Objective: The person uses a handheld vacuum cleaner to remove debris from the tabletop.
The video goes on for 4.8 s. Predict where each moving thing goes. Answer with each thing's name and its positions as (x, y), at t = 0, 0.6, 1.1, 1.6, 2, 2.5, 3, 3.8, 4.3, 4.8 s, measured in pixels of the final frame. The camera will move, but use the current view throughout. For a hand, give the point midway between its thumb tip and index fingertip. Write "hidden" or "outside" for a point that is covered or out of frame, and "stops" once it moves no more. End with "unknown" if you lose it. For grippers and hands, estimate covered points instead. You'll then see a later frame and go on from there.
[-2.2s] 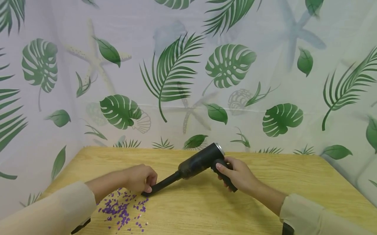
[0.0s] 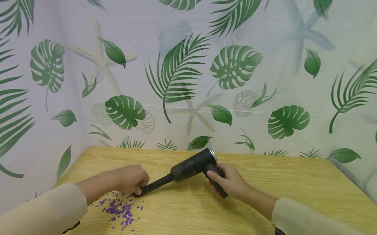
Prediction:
black handheld vacuum cleaner: (188, 168) (183, 175) (173, 192) (186, 175) (201, 169) (190, 183) (199, 161) (178, 165) (174, 174) (184, 177)
left hand: (150, 185) (143, 202) unknown
right hand: (213, 169) (209, 174) (201, 187) (212, 171) (225, 169) (217, 179) (220, 164) (201, 167) (199, 175) (208, 174)

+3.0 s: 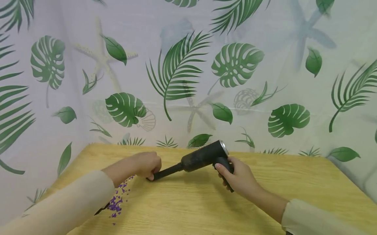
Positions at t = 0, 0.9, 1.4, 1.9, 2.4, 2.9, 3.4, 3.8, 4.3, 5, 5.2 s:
black handheld vacuum cleaner: (200, 159) (179, 162) (174, 172) (185, 175) (176, 157) (171, 160) (167, 166) (164, 171) (174, 179) (173, 166) (173, 167)
left hand: (160, 175) (142, 178) (134, 195) (144, 191) (139, 163) (134, 169) (127, 180) (123, 189) (132, 204) (133, 175) (131, 176)
right hand: (220, 162) (201, 164) (199, 172) (208, 172) (196, 162) (191, 164) (188, 169) (188, 172) (201, 177) (195, 170) (194, 172)

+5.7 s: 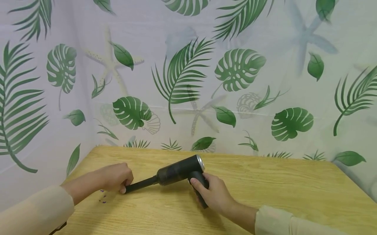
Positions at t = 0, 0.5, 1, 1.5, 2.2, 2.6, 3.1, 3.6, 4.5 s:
black handheld vacuum cleaner: (176, 172) (176, 167) (173, 160) (168, 162) (160, 165) (153, 166) (163, 164) (158, 170) (201, 174)
left hand: (135, 183) (139, 176) (138, 167) (132, 168) (124, 172) (117, 175) (125, 175) (119, 184) (159, 182)
right hand: (198, 175) (197, 173) (191, 166) (186, 168) (179, 170) (174, 170) (183, 167) (180, 173) (221, 179)

